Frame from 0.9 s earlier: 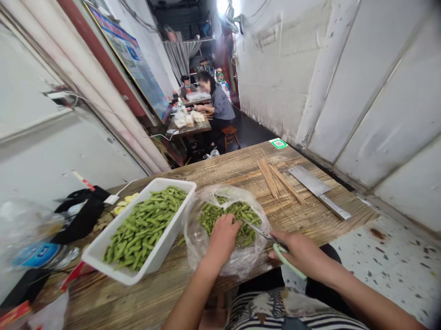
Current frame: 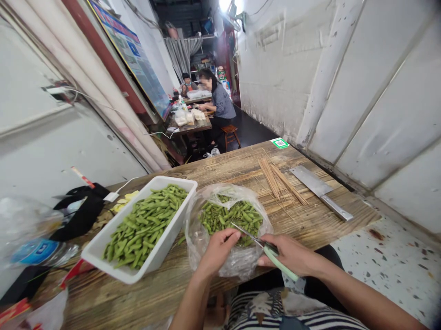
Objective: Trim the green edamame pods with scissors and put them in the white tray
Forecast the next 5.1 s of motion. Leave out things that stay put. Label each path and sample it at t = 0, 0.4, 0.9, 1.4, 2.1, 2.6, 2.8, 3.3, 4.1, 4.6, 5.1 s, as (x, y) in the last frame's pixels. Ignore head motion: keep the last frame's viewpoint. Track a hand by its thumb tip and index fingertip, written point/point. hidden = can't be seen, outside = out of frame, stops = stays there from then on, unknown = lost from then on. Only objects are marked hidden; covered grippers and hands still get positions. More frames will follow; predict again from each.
green-handled scissors: (266, 249) (268, 245) (265, 241) (266, 247) (275, 240) (272, 242) (270, 241) (269, 245) (268, 247) (261, 244) (260, 249)
green edamame pods: (232, 236) (228, 227) (232, 231) (233, 233) (237, 224) (236, 229) (236, 230) (235, 232) (229, 225) (231, 222) (206, 223)
left hand: (242, 233)/(243, 238) (236, 228)/(235, 220) (235, 226)/(238, 232) (238, 231)/(237, 243) (240, 227)/(243, 223) (244, 229)/(246, 224) (241, 230)/(245, 226) (240, 233)/(243, 230) (227, 223)/(224, 223) (234, 224)/(231, 225) (207, 225)/(207, 226)
right hand: (260, 261)/(261, 253) (262, 257)/(261, 249) (260, 256)/(257, 237) (261, 266)/(261, 251) (270, 250)/(267, 241) (268, 256)/(264, 242) (267, 257)/(265, 244) (265, 257)/(269, 254) (262, 261)/(261, 253) (251, 249)/(253, 253) (255, 258)/(257, 261)

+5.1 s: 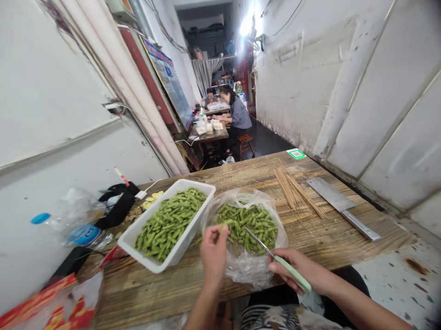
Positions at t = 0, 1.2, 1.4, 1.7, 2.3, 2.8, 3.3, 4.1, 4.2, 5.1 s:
green-handled scissors: (275, 258) (279, 252) (278, 253) (277, 255) (282, 252) (281, 250) (287, 248) (282, 249) stops
green edamame pods: hidden (245, 231) (245, 231) (246, 235) (243, 224) (250, 230) (237, 220) (251, 229) stops
left hand: (225, 227)/(224, 229) (250, 231)/(251, 228) (250, 232)/(252, 229) (252, 236)/(255, 238) (248, 226)/(244, 224) (255, 231)/(249, 230) (243, 221)/(241, 218) (258, 227)/(254, 231) (258, 230)/(255, 227) (254, 230)/(249, 228)
right hand: (270, 265)/(272, 270) (273, 266)/(272, 254) (273, 266)/(271, 255) (272, 268)/(274, 264) (275, 263)/(273, 259) (274, 259)/(273, 261) (280, 253)/(281, 257) (275, 260)/(274, 255) (274, 260)/(279, 263) (271, 258)/(278, 263)

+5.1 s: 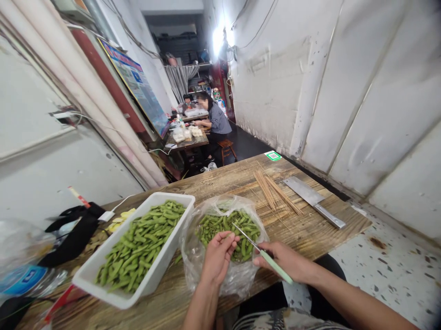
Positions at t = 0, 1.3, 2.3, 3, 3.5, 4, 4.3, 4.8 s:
green edamame pods: (233, 237) (227, 224) (229, 236) (224, 228) (221, 223) (229, 236) (232, 237) (230, 233)
left hand: (236, 235)/(231, 234) (233, 224)/(231, 223) (230, 234)/(223, 238) unknown
right hand: (253, 262)/(261, 265) (262, 262)/(262, 258) (257, 265)/(256, 265) (259, 261)/(265, 265) (261, 261)/(263, 260) (260, 265)/(260, 263) (259, 264)/(266, 267) (260, 258)/(261, 260)

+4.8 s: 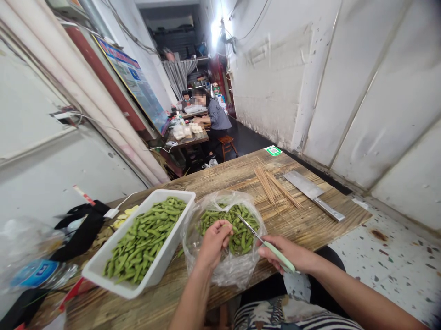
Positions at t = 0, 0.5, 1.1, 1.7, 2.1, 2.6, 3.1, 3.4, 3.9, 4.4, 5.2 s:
green edamame pods: (229, 227) (234, 228) (235, 234) (171, 221) hidden hidden hidden hidden hidden hidden hidden
green edamame pods: hidden hidden hidden hidden (242, 240) (235, 237) (231, 229) (235, 231) (237, 232) (230, 227) (237, 230)
left hand: (233, 224)/(231, 227) (235, 226)/(231, 233) (233, 231)/(230, 238) (185, 221)/(184, 215) (245, 242)/(244, 242) (244, 236)/(241, 238) (233, 228)/(227, 234) (236, 229)/(231, 237) (238, 230)/(233, 238) (232, 226)/(236, 224) (244, 231)/(241, 229)
right hand: (258, 251)/(260, 253) (254, 250)/(254, 253) (252, 253)/(258, 257) (259, 249)/(260, 251) (264, 253)/(265, 255) (258, 261)/(264, 264) (259, 258)/(258, 260) (257, 258)/(255, 258) (256, 259)/(259, 261) (262, 251)/(263, 252) (263, 252)/(265, 255)

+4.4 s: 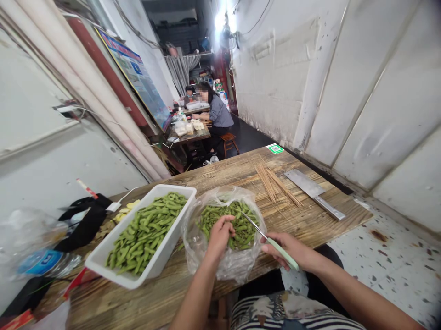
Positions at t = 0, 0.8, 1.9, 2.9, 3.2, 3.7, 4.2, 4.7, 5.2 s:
green-handled scissors: (269, 240) (270, 241) (266, 242) (259, 247) (258, 248) (264, 247) stops
green edamame pods: (230, 223) (237, 226) (233, 225) (235, 228) (226, 231) (138, 243) hidden hidden hidden
left hand: (232, 223)/(236, 220) (244, 227)/(242, 225) (240, 221)/(234, 226) (236, 224)/(235, 233) (231, 224)/(229, 234) (145, 239)/(141, 242) (227, 240)/(226, 245) (236, 234)/(235, 233) (239, 233)/(237, 234)
right hand: (261, 247)/(263, 249) (262, 249)/(264, 251) (260, 249)/(259, 250) (251, 254)/(257, 259) (249, 257)/(258, 260) (257, 256)/(262, 259) (258, 256)/(263, 258) (259, 258)/(261, 258) (255, 260)/(260, 261)

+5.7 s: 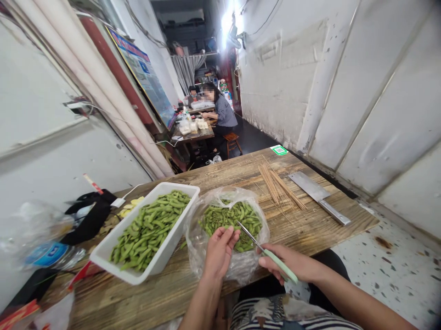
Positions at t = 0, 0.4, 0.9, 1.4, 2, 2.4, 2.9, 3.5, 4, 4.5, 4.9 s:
green edamame pods: (233, 229) (225, 228) (229, 225) (224, 230) (220, 234) (225, 231) (230, 239) (228, 237) (232, 237) stops
left hand: (235, 227)/(228, 231) (227, 226)/(223, 228) (234, 228)/(230, 227) (234, 228)/(233, 229) (233, 230)/(232, 233) (235, 225)/(235, 226) (243, 235)/(242, 239) (235, 236)/(233, 240) (240, 236)/(240, 237) stops
right hand: (259, 260)/(260, 262) (260, 253)/(265, 258) (263, 252)/(266, 256) (262, 259)/(264, 259) (261, 261)/(260, 257) (256, 259)/(261, 261) (260, 269)/(260, 260) (263, 259)/(262, 255) (264, 263)/(266, 261) stops

